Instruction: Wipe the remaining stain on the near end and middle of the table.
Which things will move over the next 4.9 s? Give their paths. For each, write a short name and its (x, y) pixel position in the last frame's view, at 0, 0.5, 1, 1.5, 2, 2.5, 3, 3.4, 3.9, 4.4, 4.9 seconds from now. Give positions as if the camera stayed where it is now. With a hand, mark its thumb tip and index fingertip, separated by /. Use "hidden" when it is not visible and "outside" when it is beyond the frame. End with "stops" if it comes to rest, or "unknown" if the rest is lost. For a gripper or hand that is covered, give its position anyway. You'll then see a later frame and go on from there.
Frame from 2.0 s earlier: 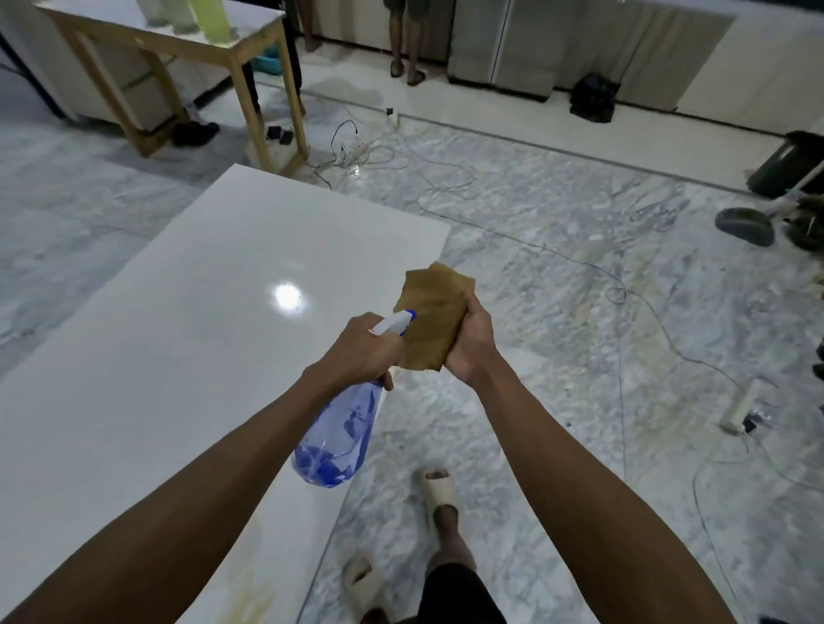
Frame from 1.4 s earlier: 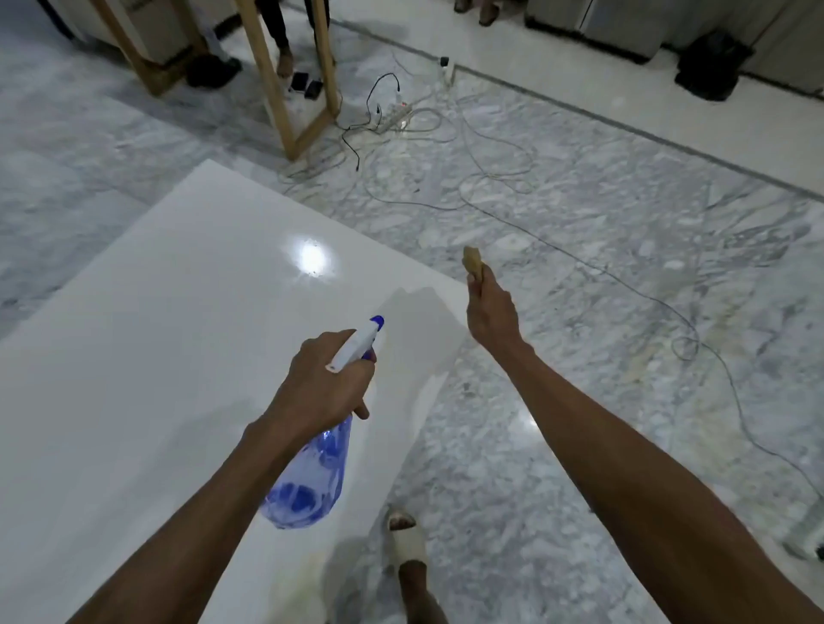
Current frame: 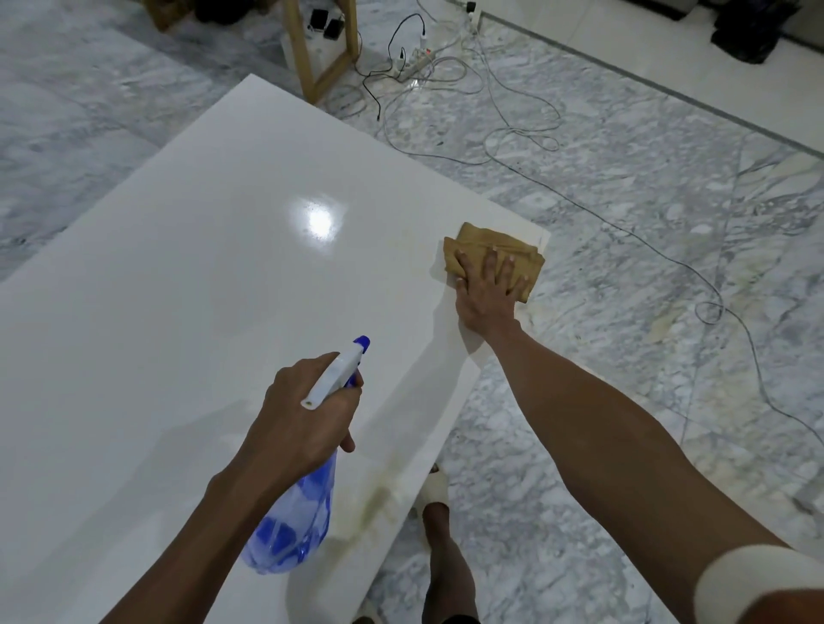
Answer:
blue spray bottle: (303, 482) outside outside outside outside hidden hidden hidden hidden hidden hidden
folded tan cloth: (493, 260) (427, 381) (349, 505) outside outside outside outside outside hidden hidden outside
left hand: (339, 386)/(353, 395) (207, 574)/(226, 586) outside outside outside unknown
right hand: (461, 278)/(465, 252) (386, 401)/(398, 364) (299, 529)/(311, 484) outside outside outside outside outside unknown

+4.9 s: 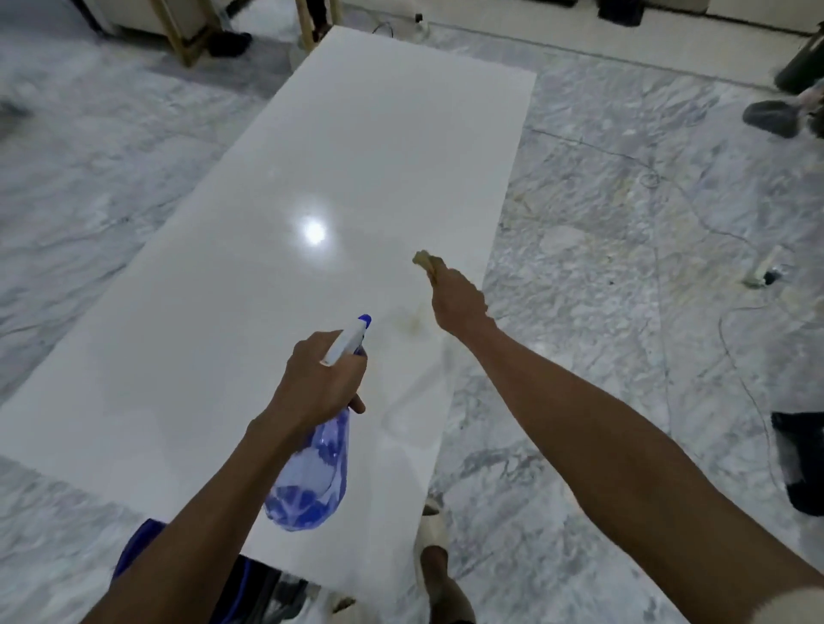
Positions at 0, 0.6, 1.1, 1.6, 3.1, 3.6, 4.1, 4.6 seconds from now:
blue spray bottle: (315, 448) (307, 466) (267, 561) (418, 442) (549, 76) (544, 68) (537, 86) (526, 127)
folded tan cloth: (424, 262) (408, 368) (408, 449) (531, 332) (567, 108) (524, 74) (519, 85) (509, 124)
left hand: (347, 356)/(353, 368) (340, 386)/(348, 389) (343, 455)/(343, 470) (495, 346)/(484, 372) (562, 43)/(555, 59) (542, 47)/(549, 49) (541, 63)/(542, 69) (539, 98)/(530, 109)
right hand: (434, 278)/(431, 264) (385, 392)/(376, 363) (442, 407)/(408, 416) (583, 299)/(529, 303) (576, 80)/(559, 99) (515, 71)/(512, 64) (506, 99)/(502, 88) (491, 138)/(488, 124)

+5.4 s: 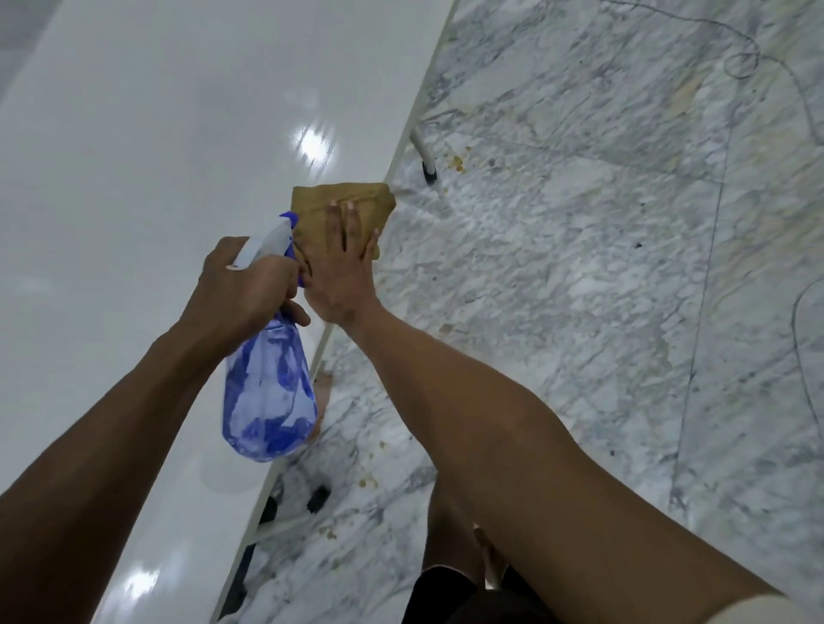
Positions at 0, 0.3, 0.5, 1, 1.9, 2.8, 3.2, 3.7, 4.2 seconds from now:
blue spray bottle: (270, 363) (215, 491) (171, 560) outside outside outside outside outside outside
folded tan cloth: (341, 217) (308, 285) (288, 334) (220, 492) outside outside outside outside outside
left hand: (288, 277)/(296, 279) (227, 401)/(246, 389) (181, 466)/(202, 447) outside outside outside outside outside outside
right hand: (300, 258)/(300, 221) (271, 328)/(270, 292) (248, 378)/(248, 341) (181, 540)/(183, 496) outside outside outside outside outside

